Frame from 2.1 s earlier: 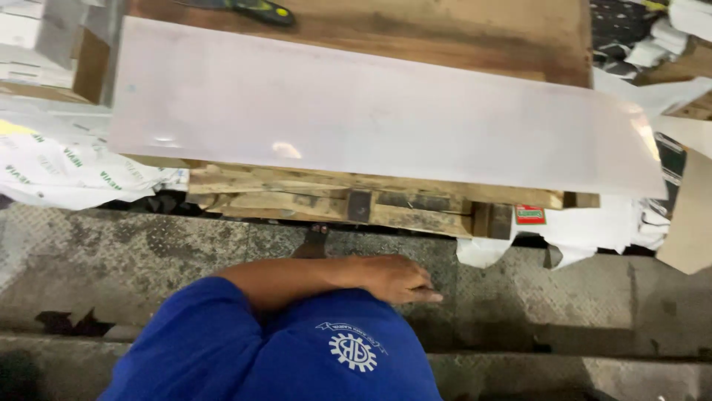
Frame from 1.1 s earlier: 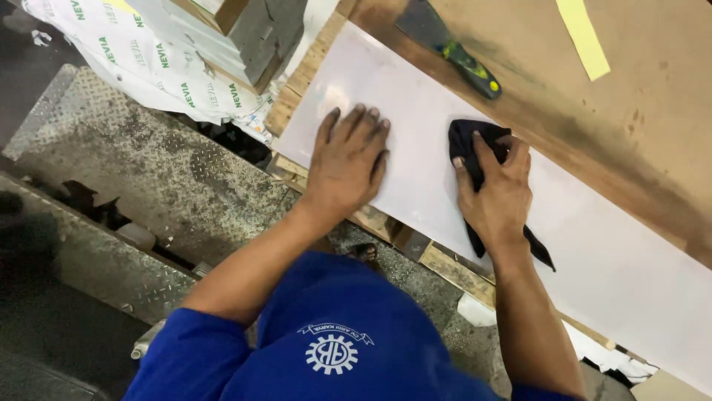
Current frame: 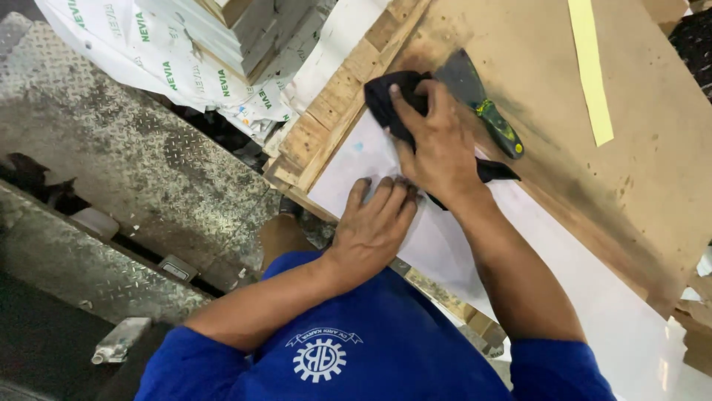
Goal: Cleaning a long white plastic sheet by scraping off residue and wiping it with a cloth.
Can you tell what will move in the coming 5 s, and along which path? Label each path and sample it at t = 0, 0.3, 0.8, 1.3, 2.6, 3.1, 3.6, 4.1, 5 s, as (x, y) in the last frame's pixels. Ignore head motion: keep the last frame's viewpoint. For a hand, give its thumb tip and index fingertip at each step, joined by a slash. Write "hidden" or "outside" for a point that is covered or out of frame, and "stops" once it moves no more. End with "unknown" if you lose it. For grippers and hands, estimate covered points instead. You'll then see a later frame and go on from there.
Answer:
long white plastic sheet: (521, 251) (526, 254) (522, 260) (524, 263) (514, 260) (514, 260) (517, 261) (513, 261) (519, 280)
black cloth: (414, 117) (421, 119) (438, 145) (445, 156) (395, 181) (393, 179) (393, 180) (394, 178) (452, 178)
left hand: (404, 222)/(411, 195) (400, 234)/(408, 199) (403, 227)/(412, 193) (403, 223)/(409, 198) (396, 96)/(397, 82) (385, 92)/(396, 74) (389, 94)/(399, 75) (384, 86)/(392, 68) (394, 88)/(398, 72)
right hand: (401, 148)/(390, 102) (399, 148)/(394, 104) (411, 154)/(437, 115) (416, 165)/(444, 126) (379, 211)/(374, 170) (379, 211)/(374, 170) (378, 209)/(374, 168) (379, 209)/(375, 168) (445, 195)/(471, 157)

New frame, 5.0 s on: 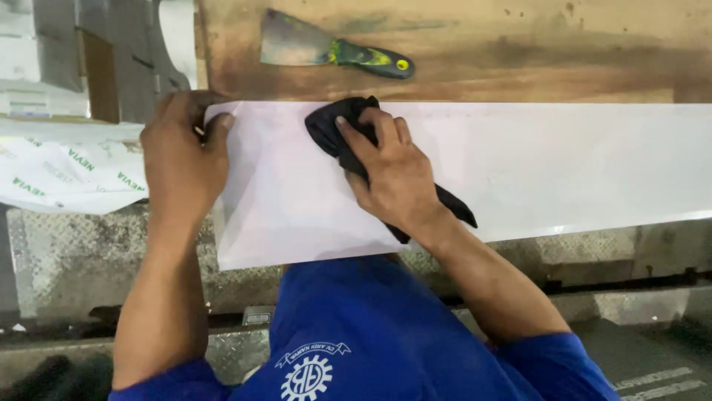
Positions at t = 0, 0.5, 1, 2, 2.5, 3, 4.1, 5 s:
long white plastic sheet: (517, 169) (512, 174) (521, 174) (536, 186) (539, 189) (570, 183) (536, 179) (507, 172)
black cloth: (358, 145) (527, 132) (530, 131) (601, 136) (604, 136) (655, 141) (642, 138) (575, 138)
left hand: (225, 117)/(215, 100) (358, 165)/(359, 120) (380, 162)/(358, 117) (556, 156)/(569, 115) (566, 147)/(584, 115) (472, 179)/(477, 129) (443, 175)/(427, 122) (423, 179)/(418, 131)
right hand: (365, 164)/(360, 113) (511, 131)/(536, 104) (516, 136)/(542, 106) (592, 130)/(621, 108) (591, 128)/(623, 107) (645, 127)/(666, 104) (621, 130)/(645, 116) (558, 148)/(573, 129)

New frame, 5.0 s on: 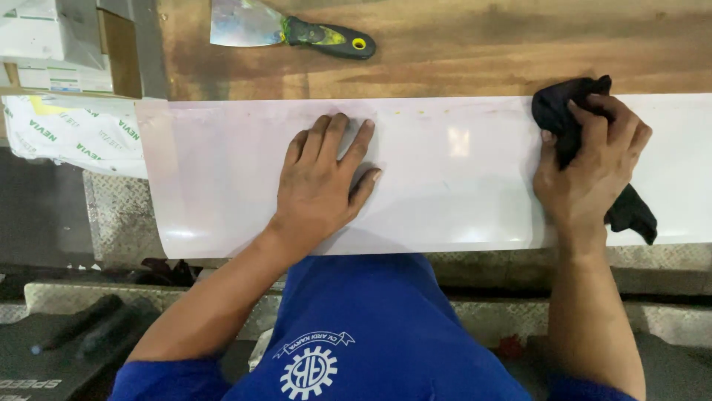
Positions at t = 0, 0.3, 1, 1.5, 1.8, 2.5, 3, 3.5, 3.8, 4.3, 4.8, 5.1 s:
long white plastic sheet: (445, 175) (431, 174) (437, 170) (412, 190) (380, 196) (380, 196) (383, 179) (372, 175) (364, 174) (369, 172) (404, 189) (412, 188)
black cloth: (578, 134) (575, 131) (575, 132) (581, 160) stops
metal scraper with black and yellow handle: (289, 30) (289, 30) (289, 30) (289, 30) (282, 45) (390, 163) (384, 160) (386, 158) (386, 150) (379, 159) (439, 156) (417, 169)
left hand: (375, 174)/(366, 122) (370, 173)/(364, 117) (374, 165)/(367, 115) (365, 193)/(346, 140) (213, 136)/(127, 105) (301, 180)/(286, 149) (355, 219)/(340, 166) (351, 219)/(339, 166) (347, 218)/(338, 166) (346, 216)/(338, 166) (378, 192)/(357, 125) (379, 180)/(360, 118)
right hand: (554, 145)/(572, 123) (556, 148)/(571, 124) (552, 145)/(569, 124) (363, 93)/(362, 28) (320, 82)/(288, 41) (383, 192)/(372, 149) (369, 186)/(377, 136) (369, 178)/(381, 136) (371, 175)/(386, 130) (376, 182)/(386, 135) (422, 158)/(429, 88) (405, 176)/(407, 131)

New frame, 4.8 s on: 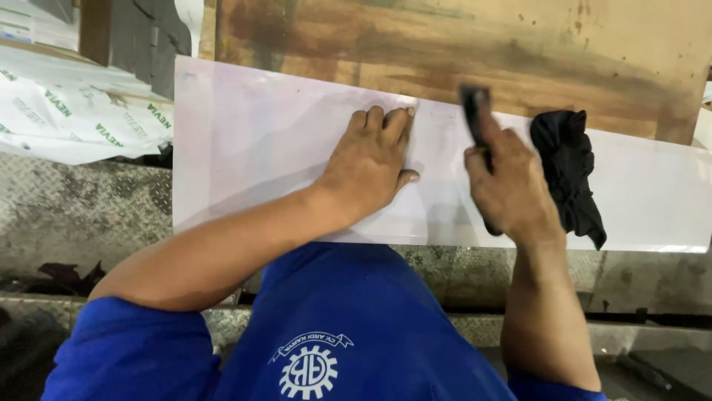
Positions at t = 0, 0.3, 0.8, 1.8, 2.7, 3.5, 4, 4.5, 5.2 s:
long white plastic sheet: (451, 176) (459, 175) (453, 174) (449, 163) (456, 173) (454, 173) (447, 164) (449, 164) (438, 155)
metal scraper with black and yellow handle: (482, 150) (453, 162) (435, 154) (464, 159) (480, 172) (477, 168) (474, 160) (457, 162) (452, 145)
left hand: (416, 180)/(405, 115) (418, 169)/(411, 109) (400, 189)/(391, 133) (400, 195)/(394, 129) (411, 203)/(391, 130) (411, 202)/(390, 130) (411, 204)/(391, 131) (413, 200)/(391, 127) (407, 197)/(384, 124)
right hand: (472, 149)/(485, 90) (450, 165)/(451, 126) (429, 166)/(434, 123) (461, 165)/(462, 131) (469, 171)/(469, 137) (469, 170)/(469, 136) (471, 165)/(472, 129) (452, 162)/(454, 126) (451, 159)/(451, 119)

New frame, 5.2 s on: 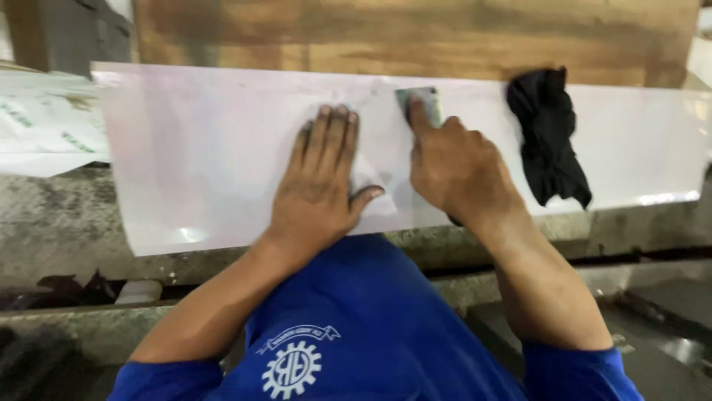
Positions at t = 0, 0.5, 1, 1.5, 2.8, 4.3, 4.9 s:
long white plastic sheet: (406, 154) (418, 174) (409, 165) (418, 169) (450, 166) (413, 162) (414, 171)
black cloth: (546, 136) (546, 136) (546, 136) (546, 136) (604, 137) (494, 109) (394, 98)
metal scraper with black and yellow handle: (426, 136) (432, 159) (430, 148) (470, 153) (547, 125) (494, 100) (367, 100)
left hand: (381, 198)/(348, 124) (385, 201)/(353, 128) (387, 201)/(356, 129) (388, 200)/(355, 127) (391, 198)/(361, 126) (284, 215)/(270, 169) (272, 220)/(259, 170)
right hand: (424, 152)/(421, 109) (424, 161)/(423, 120) (429, 163)/(430, 118) (460, 152)/(455, 115) (520, 134)/(555, 113) (452, 114)/(477, 108) (363, 115)/(381, 98)

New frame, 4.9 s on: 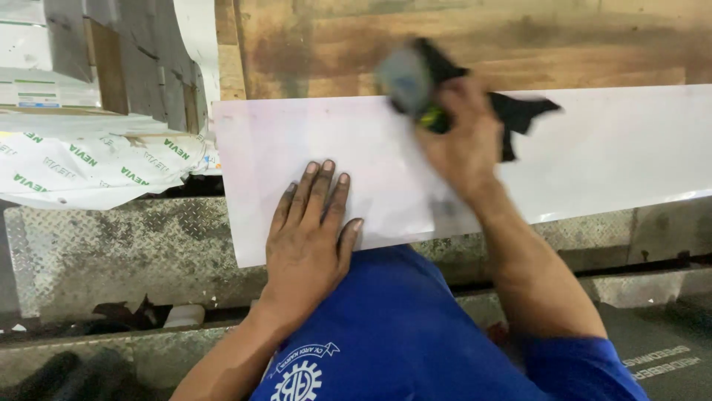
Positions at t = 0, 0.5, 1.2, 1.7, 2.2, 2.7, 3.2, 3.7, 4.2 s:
long white plastic sheet: (489, 165) (515, 165) (566, 158) (551, 154) (544, 152) (534, 149) (534, 151) (533, 145) (534, 155)
black cloth: (473, 100) (554, 131) outside (680, 121) outside outside stops
metal scraper with black and yellow handle: (425, 106) (485, 127) (648, 114) (573, 118) (687, 119) (655, 138) (655, 139) (656, 130) (655, 142)
left hand: (356, 219)/(343, 175) (401, 213)/(379, 163) (530, 174)/(517, 133) (511, 169)/(497, 121) (492, 169)/(482, 121) (498, 151)/(492, 104) stops
right hand: (422, 120)/(438, 103) (480, 139)/(500, 128) (636, 123)/(657, 116) (570, 133)/(592, 118) (669, 124)/(691, 124) (645, 145)/(650, 114) (646, 141)/(644, 112) stops

